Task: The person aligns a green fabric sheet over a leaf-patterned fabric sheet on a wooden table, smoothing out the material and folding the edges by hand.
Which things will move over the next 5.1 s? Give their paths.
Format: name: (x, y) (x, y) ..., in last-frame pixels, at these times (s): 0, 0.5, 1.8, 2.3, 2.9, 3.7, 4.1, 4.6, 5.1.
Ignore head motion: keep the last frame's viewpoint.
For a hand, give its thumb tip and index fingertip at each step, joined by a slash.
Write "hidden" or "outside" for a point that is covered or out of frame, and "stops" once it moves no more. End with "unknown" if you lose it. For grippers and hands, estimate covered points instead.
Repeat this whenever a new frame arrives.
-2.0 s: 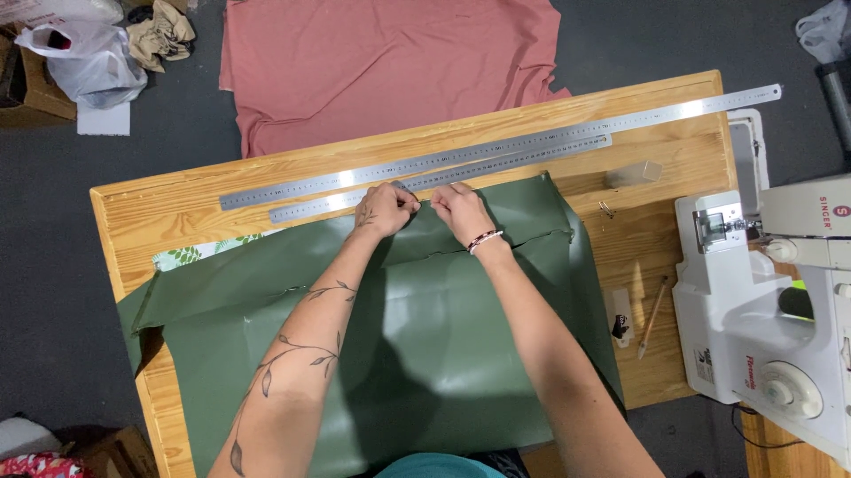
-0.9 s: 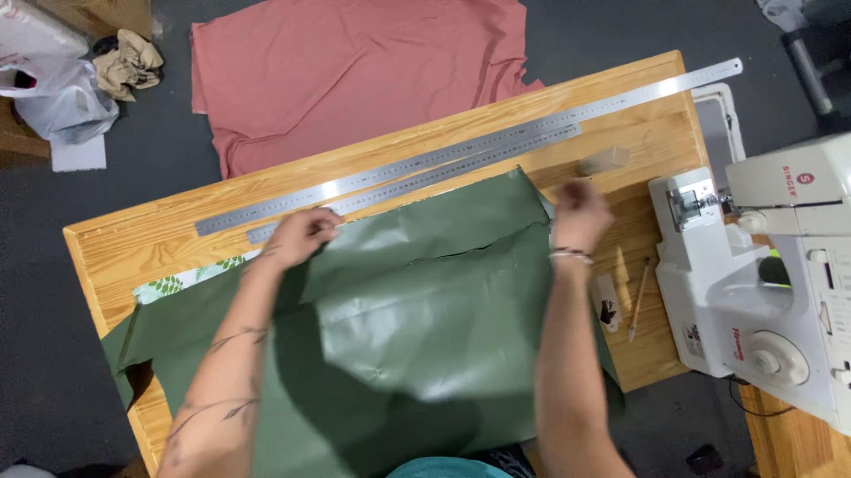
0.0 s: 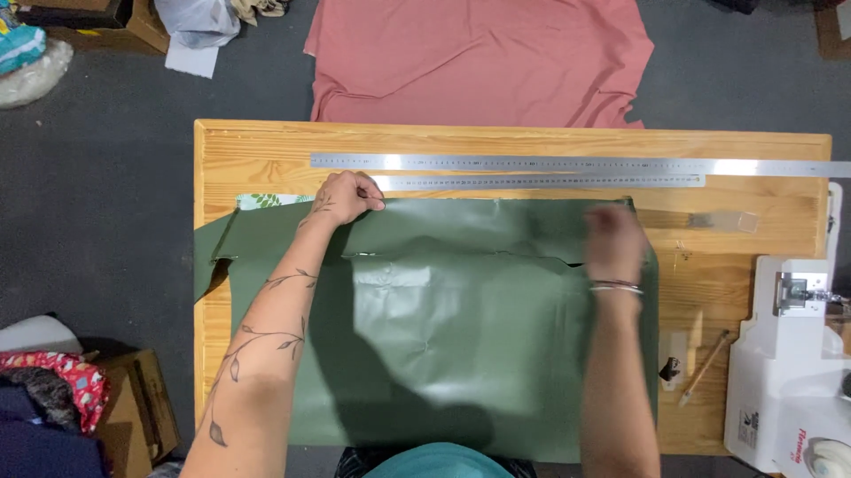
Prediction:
green faux-leather fabric sheet: (445, 323) (440, 322) (443, 327) (439, 323) (425, 326) stops
left hand: (383, 207)/(384, 196) (379, 207)/(379, 198) (371, 203)/(382, 198) (375, 201)/(381, 194) (208, 318)/(203, 313) (310, 339)/(256, 324) (312, 349)/(275, 328) (311, 347)/(277, 328) (316, 356)/(283, 336)
right hand: (597, 221)/(594, 217) (492, 227)/(494, 219) (392, 206)/(393, 205) (384, 207)/(401, 193) (392, 270)/(396, 266) (675, 264)/(680, 270) (664, 258)/(674, 265) (681, 263)/(682, 266) (654, 269)/(661, 262)

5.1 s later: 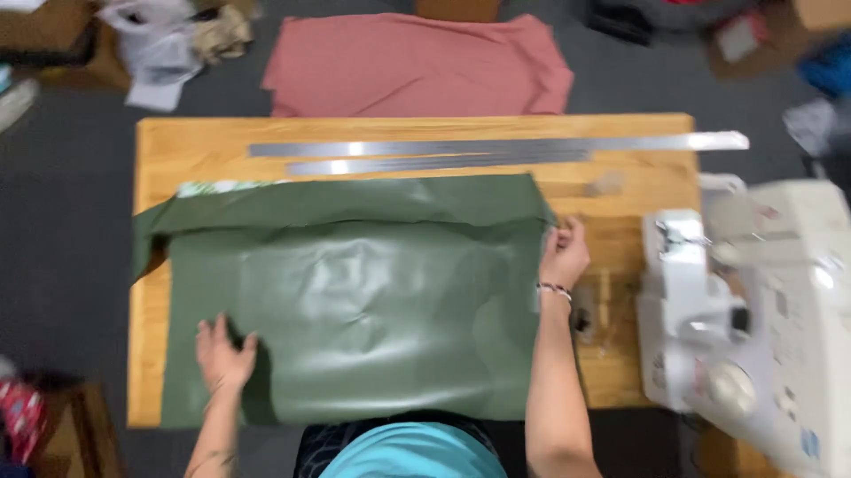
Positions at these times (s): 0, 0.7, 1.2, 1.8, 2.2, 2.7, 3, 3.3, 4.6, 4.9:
green faux-leather fabric sheet: (362, 299) (362, 299) (335, 301) (330, 289) (319, 289) (321, 286) (328, 292) (327, 296) (336, 295) (368, 282)
leaf-patterned fabric sheet: (219, 187) (219, 187) (219, 187) (219, 187) (219, 187) (219, 187) (219, 187) (219, 187) (219, 187) (257, 184)
left hand: (253, 333)/(221, 316) (183, 293)/(179, 287) (154, 230)/(158, 231) (143, 235)/(145, 236) (124, 207)/(149, 192) (127, 183)/(148, 184) (164, 209)/(164, 201) (173, 231)/(171, 230) (171, 209)/(168, 199) (191, 193)/(186, 180)
right hand: (555, 229)/(560, 222) (254, 240)/(256, 239) (192, 180)/(196, 178) (180, 184)/(182, 181) (158, 180)/(160, 174) (150, 177)/(150, 171) (149, 186)/(146, 181) (128, 205)/(123, 199) (163, 169)/(171, 164) (234, 178)/(241, 172)

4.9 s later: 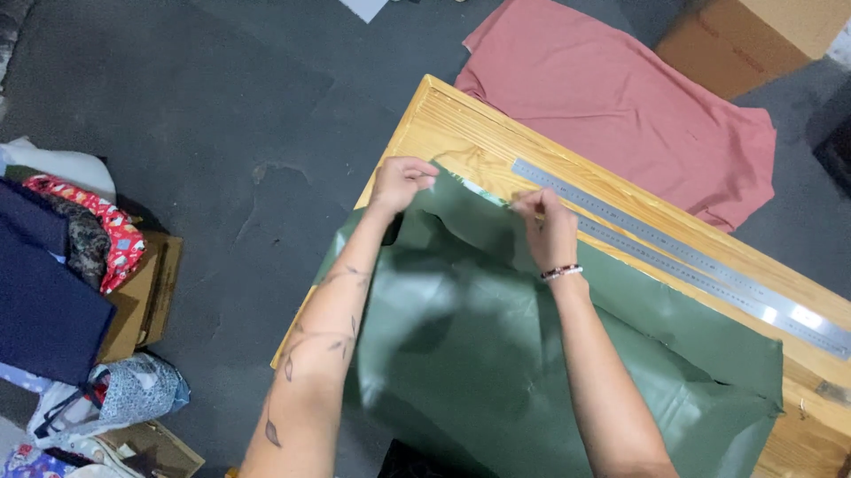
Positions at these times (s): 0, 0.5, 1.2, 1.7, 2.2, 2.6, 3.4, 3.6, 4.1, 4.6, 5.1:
left hand: (435, 182)/(438, 167) (424, 177)/(416, 171) (428, 182)/(424, 171) (426, 179)/(423, 173) (425, 179)/(423, 174) (426, 174)/(425, 169) (425, 175)/(431, 165) (431, 176)/(430, 164) (429, 173)/(411, 167) (430, 172)/(416, 175) (428, 173)/(416, 180)
right hand: (510, 206)/(520, 205) (519, 251)/(524, 246) (518, 251)/(530, 230) (520, 254)/(532, 235) (532, 259)/(537, 261) (535, 257)/(545, 241) (535, 257)/(548, 239) (535, 255)/(547, 242) (526, 226)/(532, 231) (446, 179)/(447, 174) (450, 184)/(450, 179)

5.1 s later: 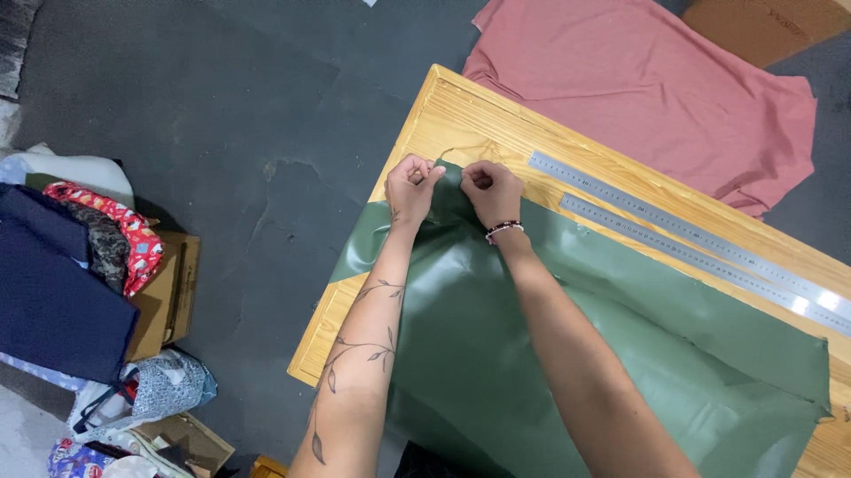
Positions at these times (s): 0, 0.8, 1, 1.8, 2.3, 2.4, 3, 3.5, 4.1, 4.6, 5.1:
green faux-leather fabric sheet: (565, 352) (566, 353) (565, 355) (575, 350) (576, 352) (576, 351) (569, 370) stops
left hand: (441, 170)/(428, 179) (441, 168)/(430, 171) (442, 168)/(433, 166) (434, 166)/(426, 161) (415, 156)/(414, 164) (421, 158)/(422, 158) (478, 217)/(463, 184) (477, 225)/(463, 183) (468, 226)/(459, 198) (441, 359)/(432, 335) (450, 389)/(443, 362)
right hand: (464, 181)/(464, 175) (458, 177)/(459, 172) (461, 175)/(461, 171) (472, 233)/(494, 210) (456, 248)/(488, 206) (457, 244)/(487, 207) (458, 244)/(488, 204) (506, 299)/(516, 278) (548, 423)/(545, 410) (558, 400)/(557, 382) (595, 322)/(599, 311)

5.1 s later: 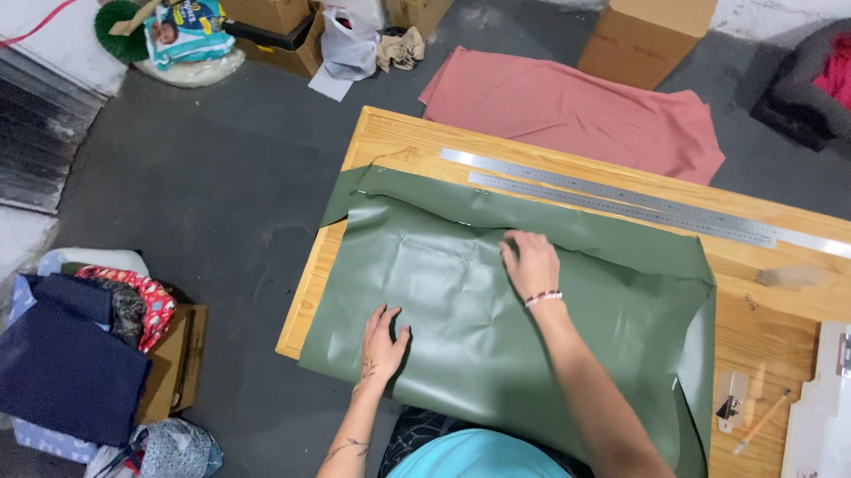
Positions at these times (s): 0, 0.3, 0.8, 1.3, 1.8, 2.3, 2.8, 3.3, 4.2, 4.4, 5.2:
green faux-leather fabric sheet: (512, 312) (512, 312) (512, 312) (512, 312) (512, 312) (512, 312) (502, 308) (504, 334) (463, 350) (467, 352) (457, 416)
left hand: (407, 329)/(400, 311) (410, 355)/(405, 336) (417, 376)/(407, 352) (418, 388)/(406, 357) (443, 403)/(417, 358) (438, 403)/(411, 359) (436, 397)/(433, 371) outside/(492, 425) outside outside outside
right hand: (505, 247)/(506, 239) (508, 227)/(516, 214) (511, 247)/(520, 197) (531, 238)/(538, 207) (484, 423)/(485, 408) outside outside/(617, 465) outside outside outside outside

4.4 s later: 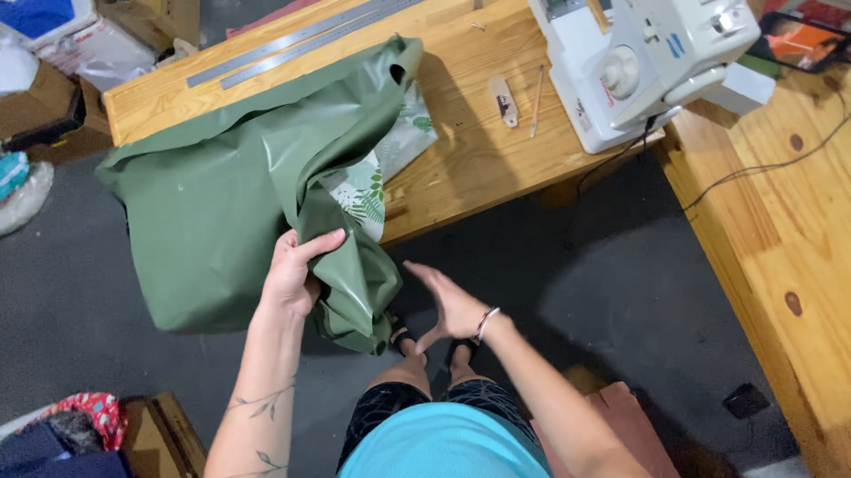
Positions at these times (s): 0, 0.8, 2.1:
green faux-leather fabric sheet: (266, 199) (259, 234) (250, 253)
leaf-patterned fabric sheet: (379, 173) (402, 211) (354, 214)
left hand: (344, 236)/(335, 226) (306, 278)/(293, 270) (337, 344)/(368, 224)
right hand: (416, 354)/(406, 262) (449, 233)/(445, 212) (357, 282)/(351, 279)

